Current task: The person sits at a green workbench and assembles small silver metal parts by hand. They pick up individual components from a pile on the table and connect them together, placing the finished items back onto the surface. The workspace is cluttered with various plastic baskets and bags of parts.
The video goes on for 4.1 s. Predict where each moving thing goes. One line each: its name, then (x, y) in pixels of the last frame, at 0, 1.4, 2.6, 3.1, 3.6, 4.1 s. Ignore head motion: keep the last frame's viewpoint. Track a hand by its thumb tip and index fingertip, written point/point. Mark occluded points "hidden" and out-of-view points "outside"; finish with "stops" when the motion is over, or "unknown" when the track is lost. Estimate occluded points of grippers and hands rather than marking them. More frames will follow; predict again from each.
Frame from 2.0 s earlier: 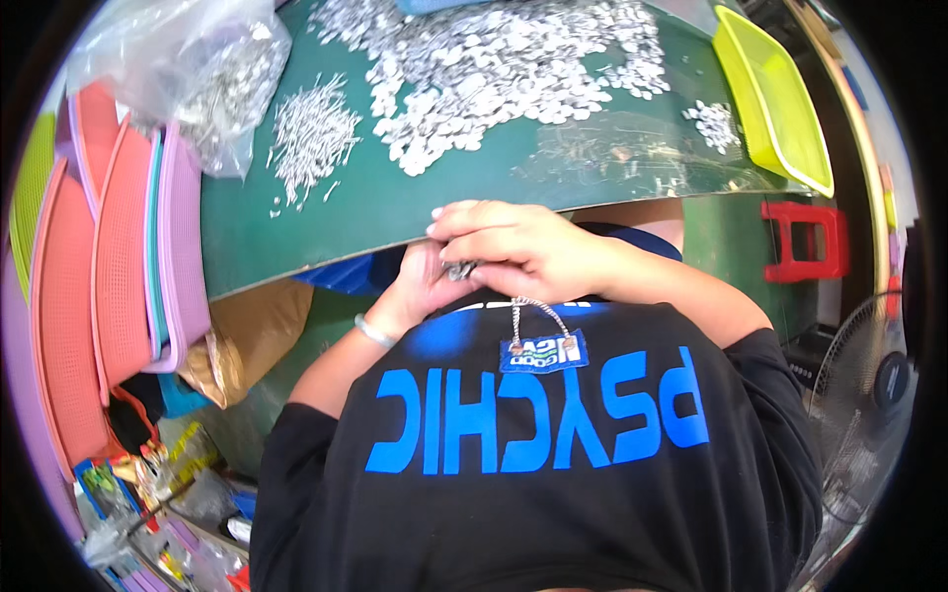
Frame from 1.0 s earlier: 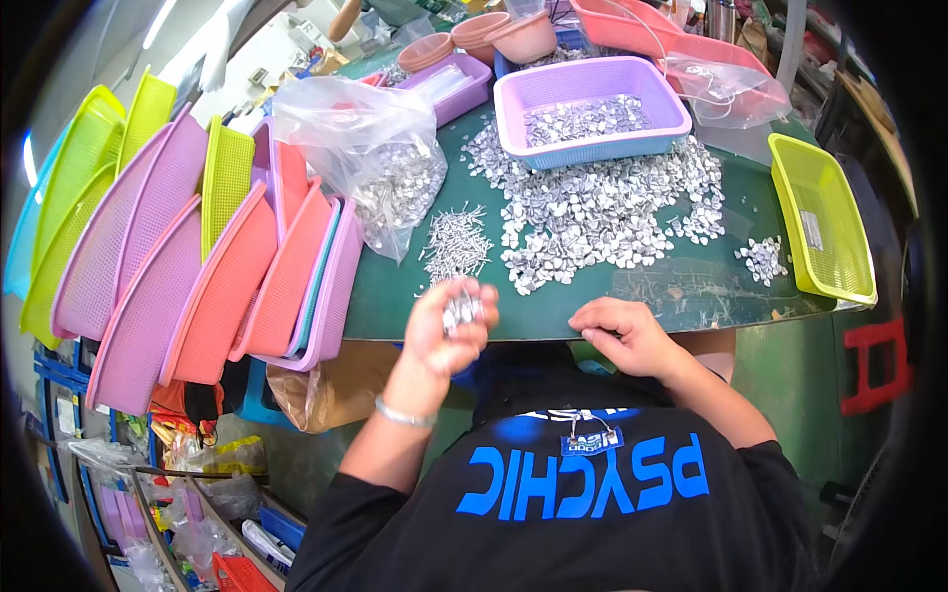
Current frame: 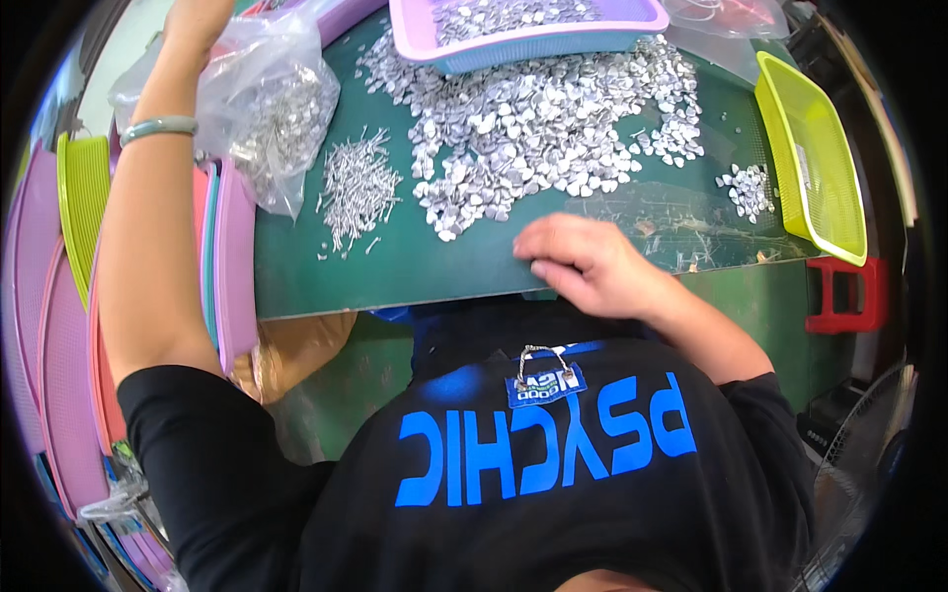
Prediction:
left hand: outside (458, 260)/(459, 245) (461, 266)/(460, 254) (456, 254)/(460, 246) (464, 272)/(463, 256) (463, 274)/(463, 253)
right hand: (537, 269)/(524, 255) (491, 247)/(488, 232) (513, 239)/(505, 233) (524, 235)/(520, 227) (515, 216)/(514, 204) (511, 215)/(509, 206)

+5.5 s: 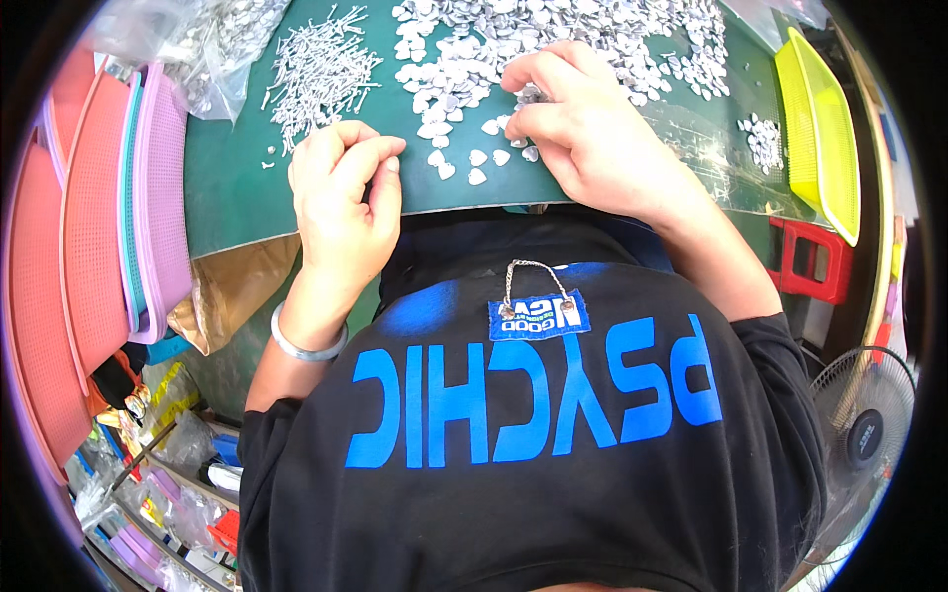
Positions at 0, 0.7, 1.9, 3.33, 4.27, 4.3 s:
left hand: (388, 163)/(396, 150) (420, 156)/(422, 133) (395, 172)/(393, 152) (384, 185)/(394, 164) (408, 174)/(405, 165) (407, 174)/(404, 165)
right hand: (537, 134)/(517, 130) (472, 144)/(464, 131) (480, 143)/(460, 134) (510, 134)/(489, 127) (490, 168)/(484, 158) (487, 169)/(482, 158)

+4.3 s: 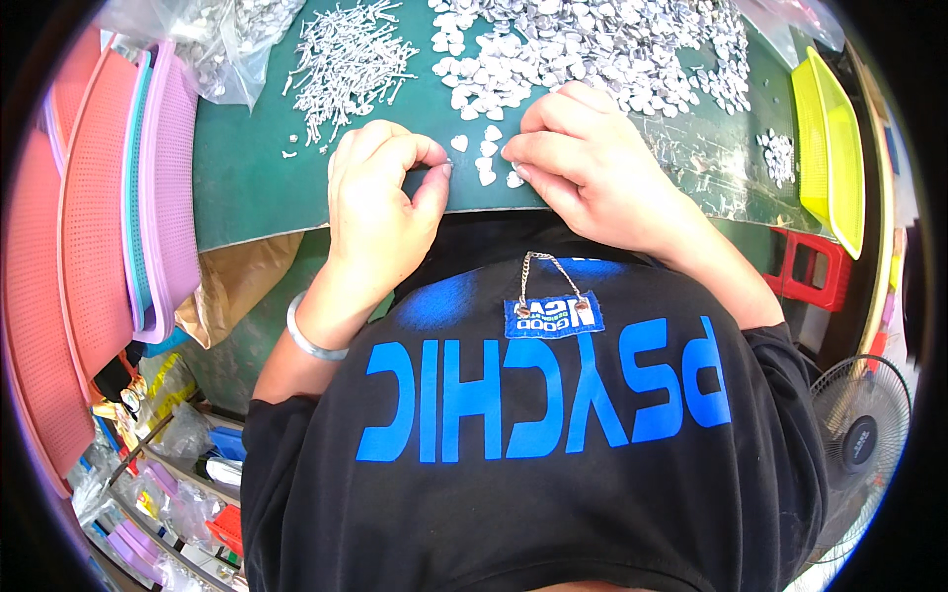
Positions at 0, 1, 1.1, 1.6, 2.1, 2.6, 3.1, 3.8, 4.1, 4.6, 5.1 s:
silver heart-shaped piece: (447, 160) (518, 109) (521, 107) (529, 105) (535, 109) (537, 112) (533, 118) (526, 122) (526, 120) (534, 116) hidden
left hand: (437, 170)/(436, 160) (495, 114)/(492, 94) (497, 112)/(495, 92) (499, 102)/(501, 89) (502, 104)/(509, 87) (507, 106)/(508, 84) (508, 113)/(512, 93) (494, 120)/(504, 95) (494, 126)/(503, 92) (496, 128)/(515, 98) (399, 124)/(403, 99)
right hand: (524, 170)/(519, 158) (519, 112)/(512, 110) (521, 110)/(514, 109) (533, 110)/(524, 113) (535, 113)/(526, 116) (537, 118)/(531, 121) (538, 125)/(541, 117) (527, 142)/(540, 129) (538, 150)/(534, 120) (544, 134)/(553, 119) outside

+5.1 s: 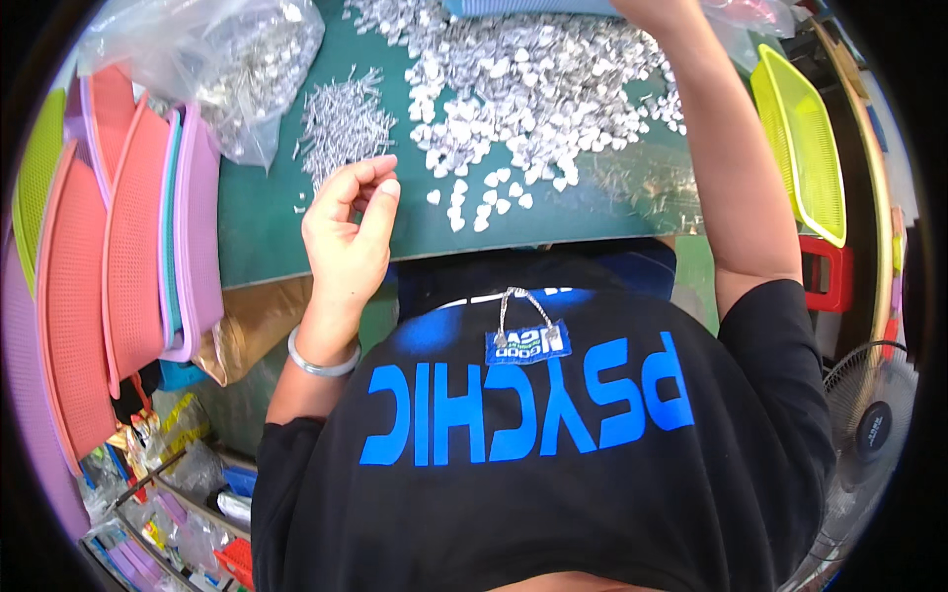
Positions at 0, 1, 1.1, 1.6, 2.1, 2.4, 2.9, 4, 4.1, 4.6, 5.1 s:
left hand: (386, 184)/(388, 163) (460, 235)/(449, 224) (459, 236)/(448, 225) (455, 237)/(449, 232) (446, 239)/(445, 228) (435, 232)/(440, 213) (445, 231)/(455, 216) (446, 240)/(451, 215) (434, 232)/(436, 201) (442, 237)/(442, 206) (454, 236)/(447, 195)
right hand: outside (510, 244)/(494, 228) (511, 245)/(494, 230) (497, 237)/(493, 224) (471, 233)/(467, 217) (471, 221)/(469, 210) outside (559, 194)/(551, 183) (562, 202)/(553, 190) (527, 242)/(521, 195) (509, 236)/(502, 187)

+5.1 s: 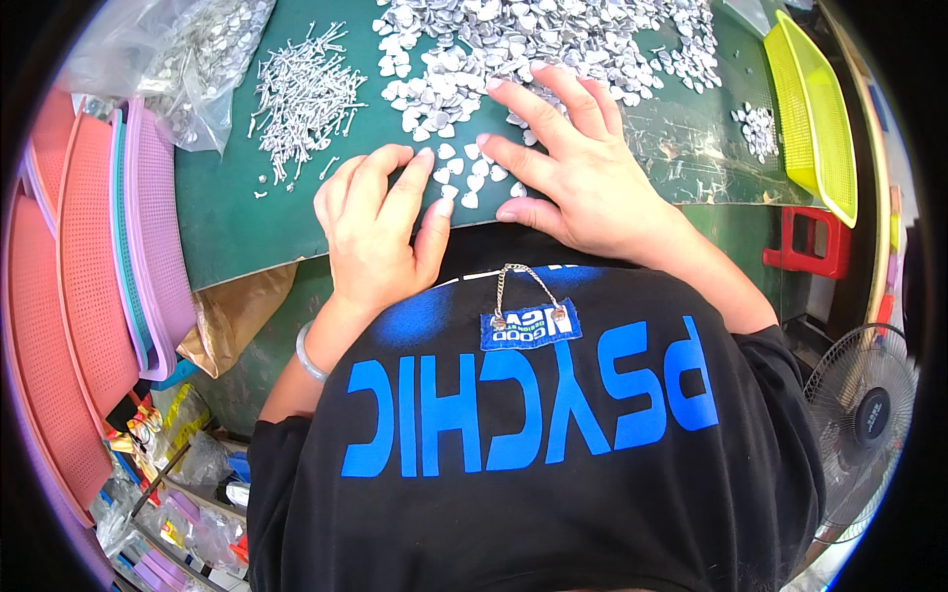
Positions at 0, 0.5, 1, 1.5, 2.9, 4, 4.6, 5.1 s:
silver heart-shaped piece: hidden (422, 134) (425, 136) (426, 148) (395, 125) hidden hidden hidden
left hand: (441, 207)/(431, 161) (408, 176)/(411, 142) (402, 179)/(416, 143) (422, 164)/(419, 146) (351, 91)/(403, 95) (429, 163)/(431, 145) (426, 153)/(441, 133) (424, 159)/(443, 137)
right hand: (505, 204)/(496, 148) (488, 149)/(461, 132) (496, 145)/(480, 131) (494, 146)/(483, 131) (418, 104)/(406, 90) (491, 129)/(481, 112) (491, 140)/(487, 124) (492, 129)/(491, 121)

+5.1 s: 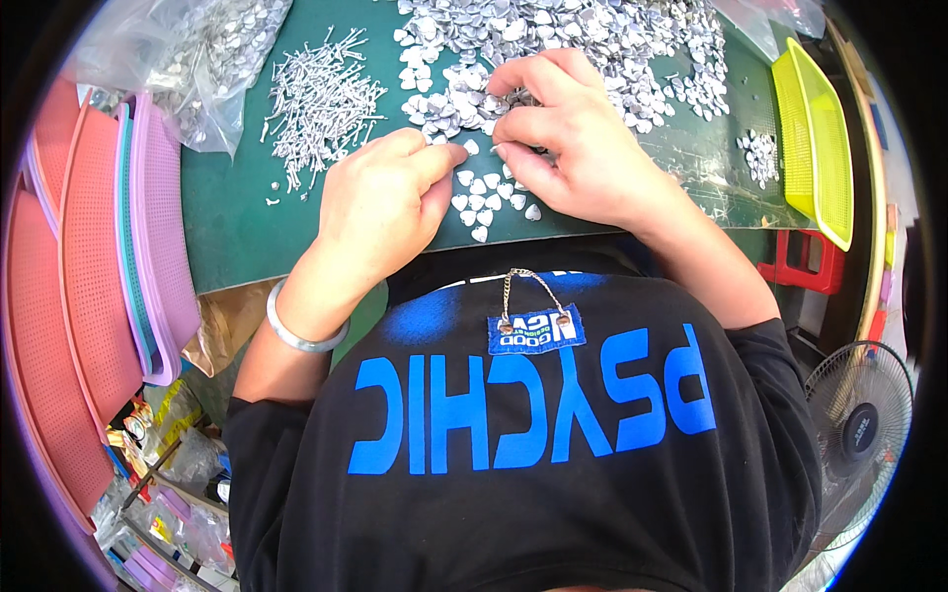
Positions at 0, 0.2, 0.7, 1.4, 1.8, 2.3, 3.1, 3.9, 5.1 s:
left hand: (440, 175)/(459, 155) (444, 175)/(465, 152) (437, 178)/(460, 159) (405, 184)/(425, 161) (413, 186)/(438, 165) (426, 166)/(438, 150) (421, 165)/(426, 150) (439, 161)/(465, 142) (449, 186)/(468, 169)
right hand: (509, 151)/(508, 142) (523, 154)/(515, 144) (512, 137)/(503, 130) (511, 158)/(511, 147) (496, 159)/(494, 147) (518, 156)/(492, 153) (508, 140)/(495, 133) (529, 142)/(508, 136) (513, 140)/(514, 134)

